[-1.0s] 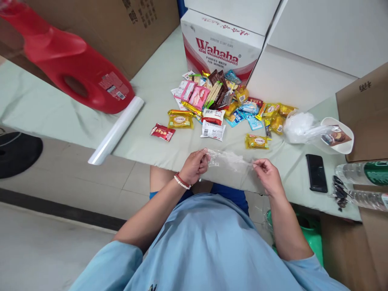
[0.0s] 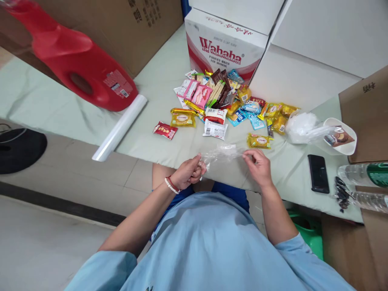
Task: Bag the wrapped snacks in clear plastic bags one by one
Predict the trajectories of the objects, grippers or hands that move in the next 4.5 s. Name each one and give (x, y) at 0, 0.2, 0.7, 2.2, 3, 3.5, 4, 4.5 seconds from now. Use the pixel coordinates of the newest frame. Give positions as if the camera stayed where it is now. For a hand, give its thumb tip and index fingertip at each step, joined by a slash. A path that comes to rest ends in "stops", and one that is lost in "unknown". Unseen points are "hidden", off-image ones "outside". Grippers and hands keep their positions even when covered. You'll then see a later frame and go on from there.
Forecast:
clear plastic film sheet: (222, 156) (225, 160) (231, 164) (227, 160) (227, 163) (229, 168) (230, 165) (226, 168)
white snack packet: (215, 130) (215, 130) (215, 130) (215, 130) (215, 130) (211, 128) (245, 113) (219, 155)
left hand: (204, 153)/(203, 173) (201, 166)/(197, 183) (224, 169)/(216, 163) (212, 161)/(215, 151) (216, 158)/(218, 146) (216, 163)/(215, 146) (217, 163)/(215, 146) (210, 158)/(214, 145)
right hand: (243, 156)/(242, 156) (254, 152)/(256, 154) (251, 159)/(251, 160) (246, 147)/(247, 148) (233, 179)/(227, 173) (214, 132)/(214, 124) (250, 110)/(252, 107) (221, 157)/(220, 152)

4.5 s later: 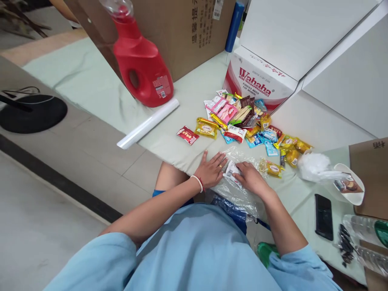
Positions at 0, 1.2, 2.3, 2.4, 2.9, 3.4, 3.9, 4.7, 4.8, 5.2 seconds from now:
clear plastic film sheet: (236, 186) hidden (240, 182) (240, 182) (236, 184) (238, 184) (237, 179) (233, 174) (234, 174) (237, 174)
red snack packet: (188, 135) (204, 153) (236, 175) (236, 175) (241, 177) (241, 177) (240, 176) stops
right hand: (234, 174)/(233, 168) (213, 156)/(206, 150) (240, 183)/(238, 168) (239, 184)/(238, 167) (249, 218)/(248, 203) (264, 193)/(260, 192) (253, 173)/(251, 175) (254, 179)/(255, 182) (253, 178)/(254, 182) (258, 175)/(259, 180)

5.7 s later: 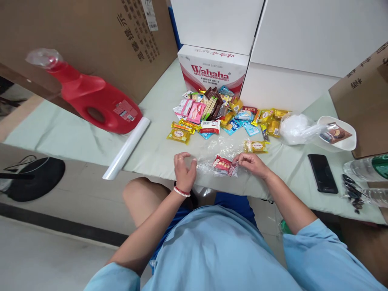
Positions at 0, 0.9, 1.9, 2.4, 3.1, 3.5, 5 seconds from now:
clear plastic film sheet: (219, 162) (230, 161) (232, 160) (226, 162) (219, 162) (216, 161) (223, 162)
left hand: (194, 159)/(193, 157) (227, 167)/(224, 167) (226, 158)/(229, 161) (215, 170)/(216, 161) (208, 169)/(206, 171) (196, 162)/(197, 161) (223, 171)/(228, 170)
right hand: (238, 162)/(240, 166) (240, 158)/(243, 162) (244, 159)/(238, 155) (228, 168)/(222, 164) (229, 168)/(224, 163) (227, 169)/(222, 161) (230, 174)/(220, 163)

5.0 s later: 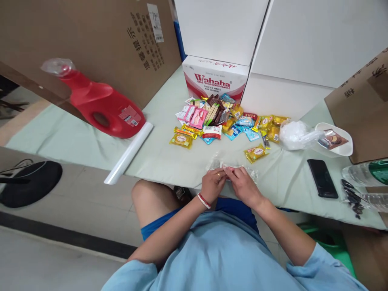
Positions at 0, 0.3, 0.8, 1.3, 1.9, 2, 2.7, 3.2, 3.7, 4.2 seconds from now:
clear plastic film sheet: (226, 167) (223, 171) (223, 172) (223, 172) (220, 172) (221, 172) (238, 167) (236, 169) (236, 168) (223, 170)
red snack packet: (226, 171) (228, 172) (228, 172) (227, 172) (227, 172) (227, 172) (234, 166) (232, 168) (231, 168) (224, 170)
left hand: (225, 176)/(230, 175) (211, 156)/(208, 148) (204, 178)/(208, 180) (211, 170)/(216, 168) (212, 170)/(209, 167) (212, 170)/(209, 170) (230, 176)/(236, 177) (230, 177)/(233, 178) (230, 176)/(232, 176) (218, 169)/(218, 162)
right hand: (232, 179)/(222, 168) (233, 178)/(220, 172) (234, 177)/(222, 174) (234, 177)/(222, 174) (228, 179)/(223, 174) (228, 179)/(223, 175) (244, 180)/(236, 175) (246, 169)/(249, 165) (246, 165)/(246, 165) (231, 164)/(227, 165)

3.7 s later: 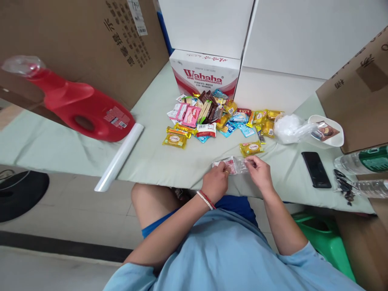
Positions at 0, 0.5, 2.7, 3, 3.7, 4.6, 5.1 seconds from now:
clear plastic film sheet: (232, 166) (219, 168) hidden hidden hidden (334, 127) (334, 127)
red snack packet: (227, 166) (220, 168) hidden hidden (338, 126) stops
clear plastic film sheet: (305, 129) (305, 129) (305, 129) (305, 129) (306, 125) (222, 164) (220, 170)
small white wad of plastic: hidden hidden hidden hidden hidden (228, 160) (235, 153)
left hand: (227, 174)/(229, 174) (214, 168)/(214, 161) (212, 172)/(216, 167) (212, 172)/(216, 168) (211, 172)/(215, 168) (225, 168)/(220, 169) (221, 172)/(218, 173)
right hand: (242, 162)/(242, 162) (227, 161)/(223, 163) unknown

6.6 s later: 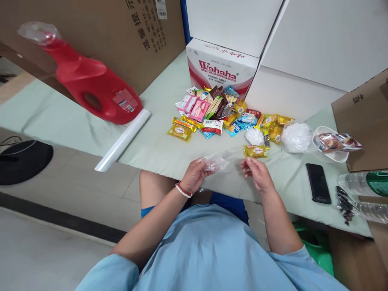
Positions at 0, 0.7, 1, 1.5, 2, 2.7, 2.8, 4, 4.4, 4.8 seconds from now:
clear plastic film sheet: (217, 163) (221, 169) (224, 164) (232, 160) (226, 162) (214, 174) (212, 172) (228, 170) (226, 178) (219, 176)
left hand: (211, 165)/(211, 164) (209, 158)/(207, 165) (204, 157)/(205, 166) (226, 177)/(226, 176) (200, 161)/(196, 162) (200, 180)/(199, 180) (191, 176)/(192, 175) (210, 164)/(208, 161) (205, 164)/(205, 164) (193, 153)/(191, 159)
right hand: (242, 160)/(240, 161) (235, 164)/(234, 163) (240, 164)/(240, 168) (246, 162)/(245, 165) (253, 164)/(252, 165) (228, 166)/(226, 168) (230, 165)/(230, 167) (240, 172)/(243, 166) (252, 165)/(251, 165) (248, 169)/(249, 170)

